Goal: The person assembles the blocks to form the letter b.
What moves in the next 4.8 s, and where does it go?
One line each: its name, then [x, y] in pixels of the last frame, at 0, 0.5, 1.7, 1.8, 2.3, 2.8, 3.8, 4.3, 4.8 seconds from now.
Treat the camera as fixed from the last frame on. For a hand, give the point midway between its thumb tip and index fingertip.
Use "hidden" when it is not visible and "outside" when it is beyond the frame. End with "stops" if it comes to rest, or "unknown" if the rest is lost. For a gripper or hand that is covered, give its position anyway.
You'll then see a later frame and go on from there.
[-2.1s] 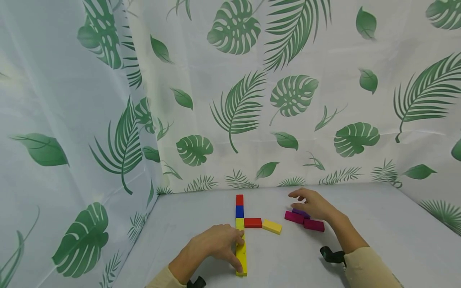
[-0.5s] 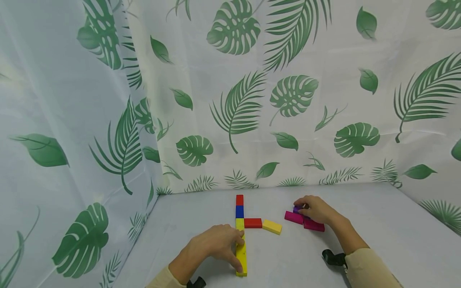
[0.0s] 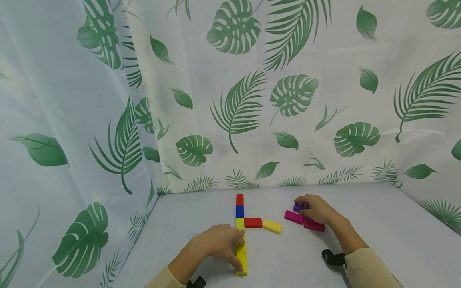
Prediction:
purple block: [300, 208] [298, 202] [289, 201] [289, 201] [286, 207] [284, 212] [285, 224] [289, 229] [294, 237]
right hand: [304, 207] [300, 201] [292, 201] [292, 201] [289, 207] [287, 212] [286, 224] [290, 229] [295, 235]

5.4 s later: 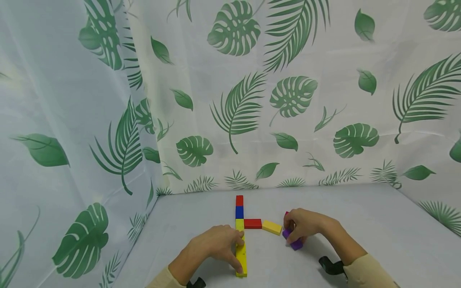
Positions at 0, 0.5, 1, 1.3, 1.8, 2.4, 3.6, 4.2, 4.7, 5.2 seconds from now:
right hand: [294, 237] [298, 239] [298, 239] [297, 240] [296, 241] [295, 241] [295, 241] [294, 240] [294, 228] [299, 221]

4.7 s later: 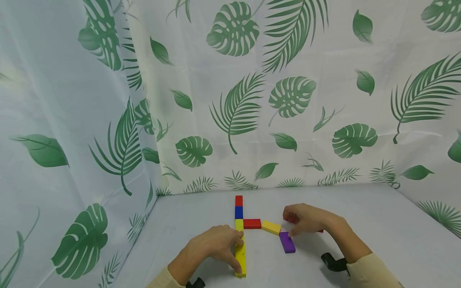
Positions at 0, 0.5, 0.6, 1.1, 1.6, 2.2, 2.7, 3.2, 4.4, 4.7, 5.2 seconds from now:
magenta block: [320, 230] [320, 230] [320, 230] [320, 230] [320, 230] [320, 230] [312, 226] [312, 226] [305, 221] [302, 221] [297, 222]
right hand: [293, 228] [298, 221] [299, 221] [306, 221] [310, 223] [312, 225] [314, 226] [315, 226] [304, 222] [302, 223] [298, 223]

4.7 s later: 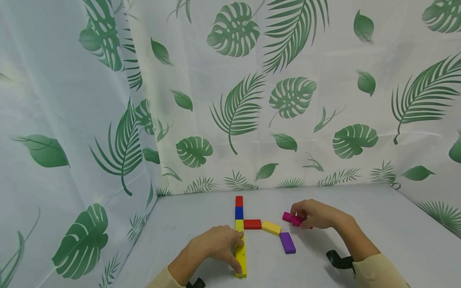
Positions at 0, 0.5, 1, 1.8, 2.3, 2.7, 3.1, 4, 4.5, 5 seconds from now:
magenta block: [302, 222] [297, 222] [293, 224] [283, 239] [279, 244] [278, 248] [278, 254] [278, 262] [282, 262] [283, 262]
right hand: [302, 223] [298, 224] [295, 227] [286, 241] [283, 246] [282, 250] [280, 256] [278, 262] [281, 263] [283, 263]

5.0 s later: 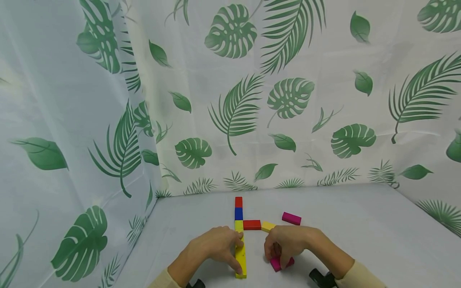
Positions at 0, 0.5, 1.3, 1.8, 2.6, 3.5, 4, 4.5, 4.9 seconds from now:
right hand: [282, 263] [282, 263] [281, 261] [273, 241] [276, 220] [283, 215] [285, 216] [289, 217] [289, 219]

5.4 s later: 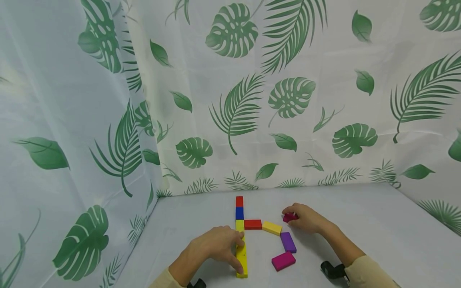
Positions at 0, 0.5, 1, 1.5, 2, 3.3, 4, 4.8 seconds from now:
magenta block: [290, 218] [291, 218] [289, 218] [285, 214] [280, 215] [266, 230] [263, 236] [259, 246]
right hand: [292, 219] [293, 220] [292, 219] [287, 215] [282, 216] [268, 230] [266, 235] [261, 246]

